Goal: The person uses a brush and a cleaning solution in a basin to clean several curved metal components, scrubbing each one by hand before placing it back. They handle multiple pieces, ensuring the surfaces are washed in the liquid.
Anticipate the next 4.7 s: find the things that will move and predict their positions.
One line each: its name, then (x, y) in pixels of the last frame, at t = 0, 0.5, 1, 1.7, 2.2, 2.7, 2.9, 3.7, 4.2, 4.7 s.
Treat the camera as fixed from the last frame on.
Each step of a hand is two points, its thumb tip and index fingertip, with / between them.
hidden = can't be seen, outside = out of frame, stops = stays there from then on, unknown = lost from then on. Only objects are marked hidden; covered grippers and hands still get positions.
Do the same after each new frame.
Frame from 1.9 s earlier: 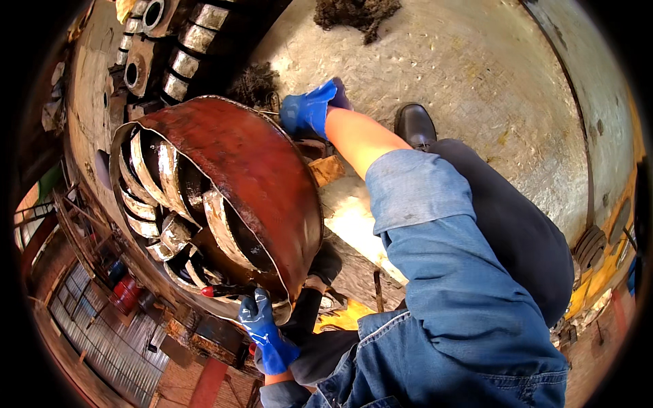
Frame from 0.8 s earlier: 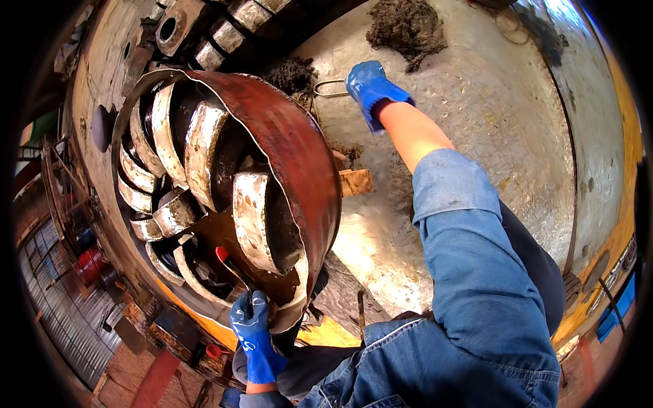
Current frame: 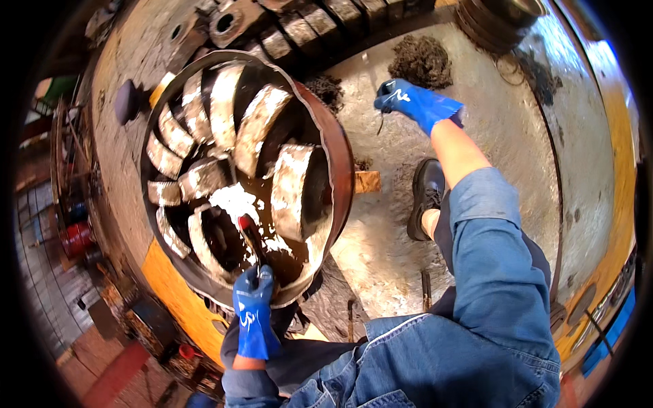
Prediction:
brush with red-tipped handle: (252, 240) (248, 236) hidden hidden (277, 242) stops
bent metal wire hook: (383, 114) (302, 117) (263, 257) (303, 270) (308, 269) (308, 269) (308, 269) hidden hidden hidden
left hand: (268, 271)/(266, 272) (265, 252)/(265, 255) (256, 283)/(245, 255) (282, 264)/(294, 244) (277, 254)/(276, 237) (232, 275)/(237, 262) (215, 267)/(227, 262) (187, 251)/(195, 240) (191, 248)/(201, 245) (195, 247)/(203, 244)
right hand: (377, 106)/(380, 104) (304, 128)/(312, 116) (283, 273)/(295, 258) (319, 269)/(326, 272) (303, 301)/(297, 293) (266, 387)/(259, 386) outside/(266, 396) unknown

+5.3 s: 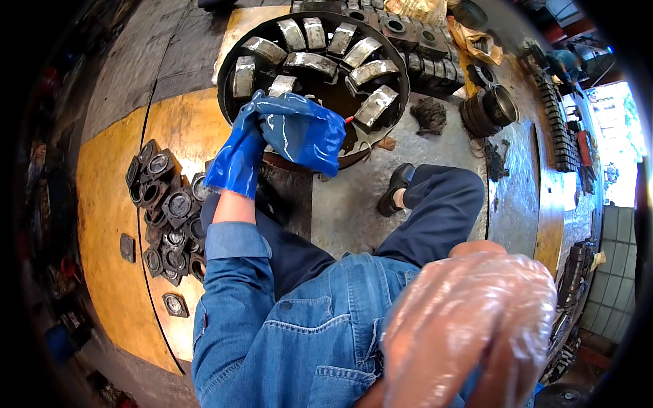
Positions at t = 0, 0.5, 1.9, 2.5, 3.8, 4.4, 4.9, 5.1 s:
bent metal wire hook: hidden hidden hidden hidden (335, 123) (308, 118) (329, 96) (324, 104)
left hand: (257, 96)/(268, 95) (251, 94)/(265, 98) (302, 101)/(304, 106) (335, 127)/(343, 120) (284, 108)/(287, 113) (287, 105)/(298, 111) (292, 113)/(261, 93) (277, 113)/(258, 102)
right hand: (487, 284)/(390, 265) (498, 268)/(380, 246) (346, 136)/(333, 131) (333, 116)/(321, 115) (374, 119)/(379, 114) (335, 139)/(325, 108) (339, 114)/(339, 113) (340, 120)/(340, 122)

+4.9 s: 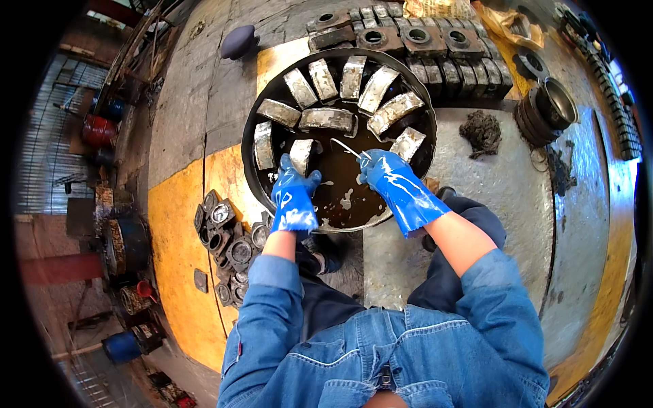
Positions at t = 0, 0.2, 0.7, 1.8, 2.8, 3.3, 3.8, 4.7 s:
bent metal wire hook: (350, 150) (347, 161) (338, 179) (334, 179) (333, 179) (337, 181) (340, 196) hidden
curved metal bearing shell: (301, 155) (295, 155) (316, 168) (296, 173) stops
left hand: (317, 175)/(283, 158) (303, 175)/(284, 167) (329, 191)/(302, 180) (302, 191)/(288, 187) (305, 191)/(287, 184) (309, 186)/(290, 180) (307, 188)/(288, 183) (291, 171)/(292, 180)
right hand: (361, 171)/(363, 168) (363, 178)/(366, 177) (354, 191)/(355, 187) (351, 183)/(359, 182) (353, 188)/(355, 182) (356, 189)/(360, 182) (359, 201)/(361, 197) (398, 216)/(399, 208)

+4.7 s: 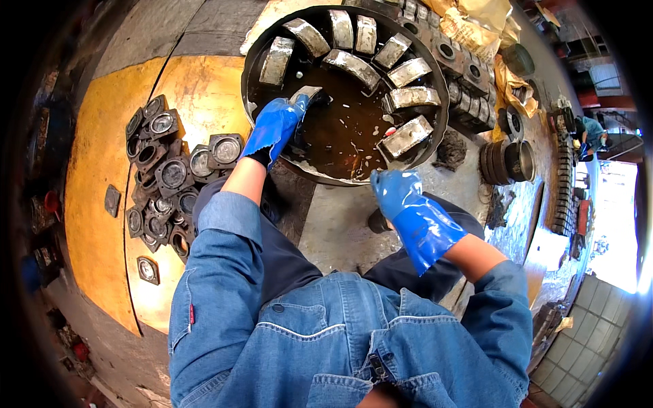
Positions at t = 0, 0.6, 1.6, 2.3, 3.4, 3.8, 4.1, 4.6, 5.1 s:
brush with red-tipped handle: (387, 135) hidden (360, 133) (335, 130) (361, 117) (325, 123) (337, 140) (331, 137) (354, 110)
curved metal bearing shell: (305, 100) (307, 98) (303, 100) (300, 106) (297, 102) (295, 105) (298, 102) (298, 99) (293, 96)
left hand: (304, 98)/(291, 108) (302, 103)/(296, 112) (298, 100)/(297, 109) (295, 94)/(296, 96) (284, 96)/(279, 104) (286, 89)/(291, 97) (289, 93)/(287, 102) (288, 92)/(294, 97) (292, 99)/(293, 105)
right hand: (384, 187)/(385, 180) (377, 145)/(379, 131) (373, 134)/(371, 129) (324, 132)/(332, 137) (363, 107)/(353, 115) (337, 111)/(320, 111) (330, 129)/(320, 140) (327, 129)/(328, 136) (347, 103)/(342, 114)

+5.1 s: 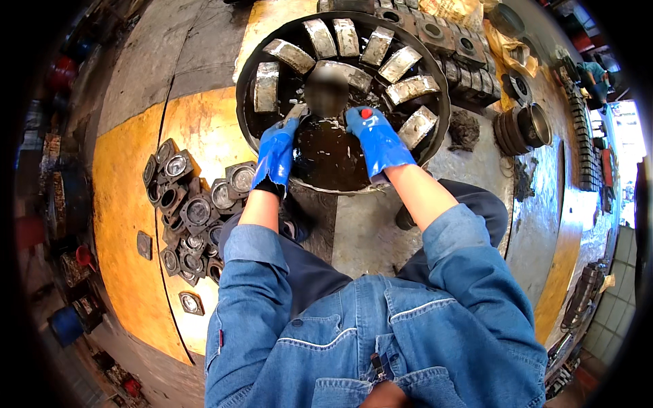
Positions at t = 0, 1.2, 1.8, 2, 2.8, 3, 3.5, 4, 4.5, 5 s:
brush with red-tipped handle: (359, 116) (330, 154) (345, 118) (330, 125) (334, 121) (335, 123) (325, 141) (339, 123) (328, 133) (328, 125)
left hand: (295, 119)/(299, 124) (305, 117)/(304, 126) (309, 117)/(312, 126) (305, 119)/(309, 128) (313, 120)/(313, 123) (309, 123)/(311, 124) (308, 122)/(305, 125) (310, 123)/(309, 127) (307, 118)/(309, 133) (299, 127)/(303, 120)
right hand: (350, 110)/(349, 122) (334, 157)/(337, 149) (357, 105)/(349, 111) (323, 119)/(320, 125) (333, 132)/(343, 126) (328, 139)/(339, 139) (334, 147)/(334, 137) (333, 132)/(345, 122) (329, 145)/(337, 134) (330, 130)/(331, 120)

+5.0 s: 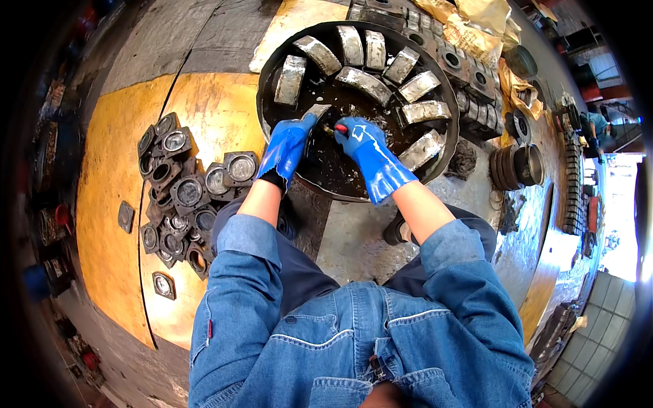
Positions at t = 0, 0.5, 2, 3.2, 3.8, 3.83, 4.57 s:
brush with red-tipped handle: (337, 130) (347, 135) (331, 157) (319, 136) (323, 134) (324, 134) (329, 132)
curved metal bearing shell: (316, 114) (316, 117) (314, 114) (317, 113) (318, 114) (318, 114) (335, 111)
left hand: (309, 126)/(314, 120) (309, 112)/(311, 120) (310, 115)/(309, 118) (309, 113)/(314, 117) (310, 114)/(313, 114) (310, 114)/(314, 115) (318, 114)/(320, 119)
right hand: (338, 135)/(340, 125) (365, 126)/(354, 132) (322, 147)/(323, 141) (336, 129)/(328, 127) (327, 156)/(325, 152) (327, 156)/(326, 152) (317, 141)/(317, 135)

